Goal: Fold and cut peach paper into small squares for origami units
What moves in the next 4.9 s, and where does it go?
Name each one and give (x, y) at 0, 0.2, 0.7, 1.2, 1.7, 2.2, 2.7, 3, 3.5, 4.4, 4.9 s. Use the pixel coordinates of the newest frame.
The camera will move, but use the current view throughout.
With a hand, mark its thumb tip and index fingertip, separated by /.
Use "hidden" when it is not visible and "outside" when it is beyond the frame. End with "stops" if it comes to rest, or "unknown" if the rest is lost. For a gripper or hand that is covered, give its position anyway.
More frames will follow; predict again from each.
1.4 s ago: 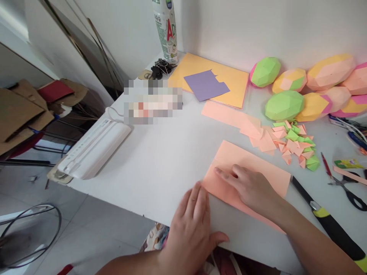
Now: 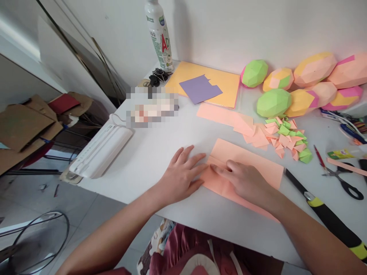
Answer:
peach paper sheet: (242, 177) (243, 176) (247, 177) (249, 177) (242, 198) (241, 198) (239, 197) (239, 197) (239, 197) (237, 196) (235, 196)
left hand: (201, 177)/(208, 166) (201, 178)/(206, 167) (202, 178)/(206, 167) (201, 179)/(205, 168) (214, 219)/(209, 217) (226, 211)/(225, 206) (221, 220)/(242, 216) (217, 213)/(243, 214) (233, 223)/(240, 218) (230, 220)/(250, 216) (228, 222)/(249, 219)
right hand: (238, 175)/(214, 166) (234, 176)/(218, 171) (215, 194)/(206, 188) (225, 197)/(213, 188) (288, 222)/(291, 212) (286, 230)/(277, 221) (285, 230)/(276, 218) (286, 230)/(278, 215) (285, 228)/(275, 217) (282, 228)/(273, 216) (282, 227)/(273, 218)

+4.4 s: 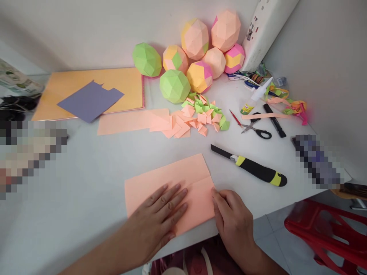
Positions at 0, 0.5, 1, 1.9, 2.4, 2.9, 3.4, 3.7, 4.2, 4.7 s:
peach paper sheet: (171, 196) (170, 196) (170, 197) (171, 197) (172, 197) (174, 197) (172, 197) (173, 198) (174, 197) (170, 204)
left hand: (172, 225)/(190, 207) (172, 227)/(191, 210) (173, 229)/(190, 208) (172, 231)/(194, 216) (171, 230)/(194, 217) (163, 233)/(179, 214) (148, 240)/(164, 216) (147, 242)/(163, 217) (145, 245)/(162, 220) (124, 267)/(140, 255)
right hand: (218, 200)/(211, 192) (218, 199)/(211, 194) (218, 199)/(211, 194) (212, 203)/(211, 192) (217, 206)/(226, 184) (212, 224)/(200, 219) (169, 247)/(158, 244) (187, 234)/(175, 236) (225, 220)/(218, 215) (215, 244)/(208, 242)

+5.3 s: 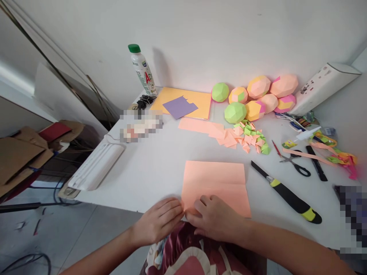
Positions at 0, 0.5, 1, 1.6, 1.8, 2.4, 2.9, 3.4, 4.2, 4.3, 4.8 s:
peach paper sheet: (216, 188) (214, 188) (210, 184) (183, 187) (185, 186) (185, 185) (185, 185) (184, 185) (190, 191) stops
black and yellow utility knife: (284, 191) (284, 191) (284, 191) (271, 204) (256, 229) (258, 232) (252, 234) (247, 228) (248, 229) (249, 230) (238, 208)
left hand: (178, 218)/(185, 216) (181, 219)/(185, 217) (183, 222)/(190, 218) (202, 188)/(205, 173) (203, 184)/(206, 173) (202, 183)/(206, 172) (211, 186)/(207, 172) (217, 203)/(211, 171) (218, 199)/(213, 177) (217, 197)/(213, 176) (217, 198)/(210, 173)
right hand: (195, 235)/(190, 213) (210, 228)/(206, 215) (280, 213)/(275, 207) (277, 212)/(267, 197) (269, 238)/(249, 222) (269, 241)/(251, 226) (260, 240)/(242, 226) (255, 236)/(239, 221) (252, 234)/(238, 219) (252, 236)/(239, 220) (241, 214)/(228, 198)

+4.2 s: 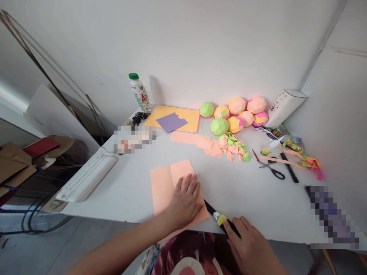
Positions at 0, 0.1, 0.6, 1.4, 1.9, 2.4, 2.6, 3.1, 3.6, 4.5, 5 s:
black and yellow utility knife: (227, 225) (228, 226) (218, 206) (215, 197) (209, 185) (220, 174) (242, 184) (248, 187) stops
peach paper strip: hidden hidden hidden hidden hidden hidden (199, 194) (197, 183) (202, 184) (194, 145) (194, 145)
left hand: (204, 204)/(200, 184) (203, 202)/(200, 183) (203, 203)/(198, 180) (198, 188)/(194, 171) (198, 190)/(192, 171) (198, 186)/(192, 168) (195, 179)/(193, 168) (184, 169)/(186, 162) (180, 172)/(185, 164) (153, 168)/(158, 163) (152, 171)/(155, 165)
right hand: (234, 234)/(222, 221) (235, 236)/(223, 222) (225, 216)/(214, 202) (221, 205)/(211, 193) (216, 193)/(208, 184) (224, 180)/(219, 172) (248, 189)/(241, 180) (199, 206)/(195, 188) (212, 192)/(204, 193) (206, 165)/(197, 163) unknown

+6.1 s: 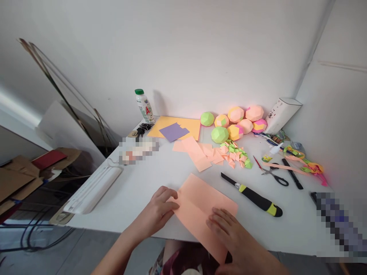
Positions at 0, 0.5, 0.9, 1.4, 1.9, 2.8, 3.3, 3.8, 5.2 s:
peach paper sheet: (205, 214) (205, 202) (204, 202) (205, 202) (203, 202) (186, 194) (187, 196) stops
black and yellow utility knife: (251, 195) (251, 195) (251, 195) (251, 195) (251, 195) (248, 193) (250, 231) (248, 230) (235, 232)
left hand: (173, 206)/(179, 212) (179, 186)/(181, 177) (190, 223)/(194, 208) (189, 228)/(189, 209) (180, 227)/(182, 214) (195, 208)/(199, 205) (195, 199)/(201, 193) (195, 200)/(202, 193) (205, 200)/(198, 181)
right hand: (217, 274)/(206, 223) (228, 202)/(223, 192) (230, 207)/(219, 200) (196, 226)/(192, 210) (233, 235)/(229, 218) (247, 198)/(249, 185) (269, 244)/(255, 228) (268, 245)/(253, 230) (251, 248)/(239, 234)

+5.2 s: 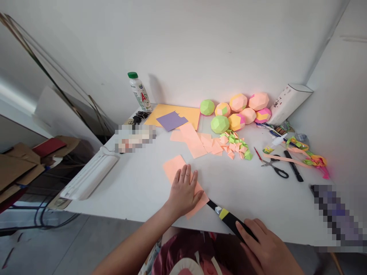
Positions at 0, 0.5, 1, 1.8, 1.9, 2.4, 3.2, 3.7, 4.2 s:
peach paper sheet: (185, 186) (187, 190) (189, 195) stops
black and yellow utility knife: (231, 221) (219, 204) (225, 219) (224, 213) (223, 211) (213, 193) (205, 178) (203, 172) (211, 178)
right hand: (245, 237)/(234, 223) (234, 219)/(224, 208) (243, 236)/(231, 223) (241, 231)/(229, 217) (239, 226)/(227, 213) (226, 205)/(218, 195) (217, 188)/(209, 179) (213, 183)/(207, 173) (223, 187)/(214, 177)

